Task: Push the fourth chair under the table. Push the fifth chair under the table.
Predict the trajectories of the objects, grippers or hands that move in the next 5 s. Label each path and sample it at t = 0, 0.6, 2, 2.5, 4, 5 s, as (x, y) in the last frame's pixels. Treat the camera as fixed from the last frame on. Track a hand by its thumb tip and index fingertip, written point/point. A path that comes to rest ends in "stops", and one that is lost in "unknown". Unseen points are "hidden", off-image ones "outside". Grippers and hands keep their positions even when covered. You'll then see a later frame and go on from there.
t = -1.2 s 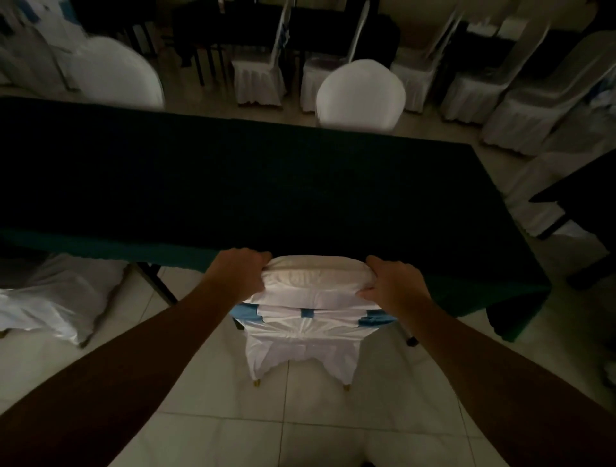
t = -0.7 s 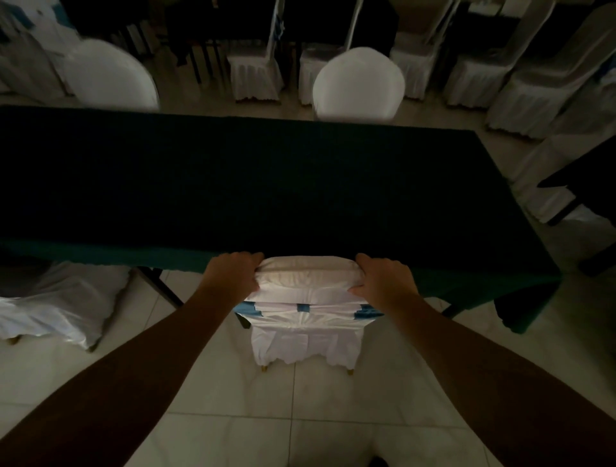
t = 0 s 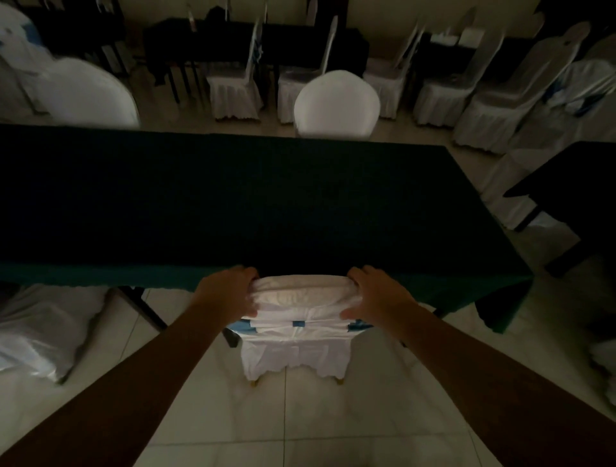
white covered chair with blue sash: (298, 325) (305, 330) (354, 323) (354, 322) outside outside
left hand: (257, 311)/(253, 283) (260, 309)/(254, 291) (328, 299)/(321, 288) (328, 298)/(321, 288) outside outside
right hand: (342, 315)/(348, 279) (368, 306)/(365, 295) (433, 294)/(428, 281) (431, 293)/(427, 281) outside/(16, 419) outside

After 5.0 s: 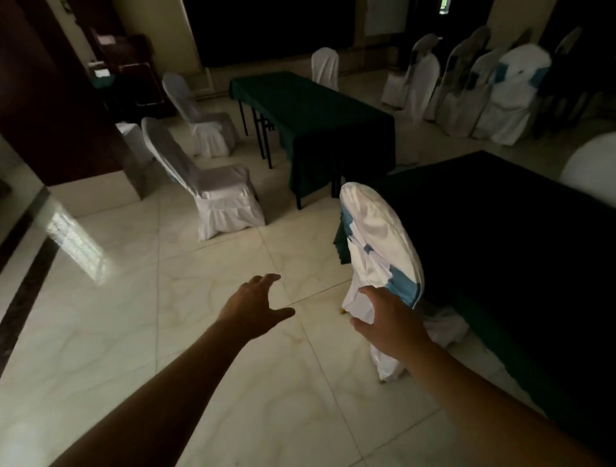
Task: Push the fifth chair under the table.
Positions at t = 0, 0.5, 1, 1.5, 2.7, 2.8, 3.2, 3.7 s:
white covered chair with blue sash: (385, 274) (385, 274) (389, 293) (390, 296) (411, 328) (412, 330) (411, 330) (420, 331)
left hand: (295, 310)/(279, 273) (343, 207)/(342, 182) (356, 198)/(374, 179) (357, 201)/(364, 195) (376, 224)/(382, 218) (378, 226)/(384, 220) (372, 224)/(377, 219) (383, 222)/(387, 218)
right hand: (349, 318)/(360, 290) (377, 222)/(398, 204) (374, 218)/(409, 204) (389, 236)/(402, 232) (418, 269)/(431, 263) (422, 272)/(436, 265) (425, 277)/(440, 272) (436, 279)/(451, 274)

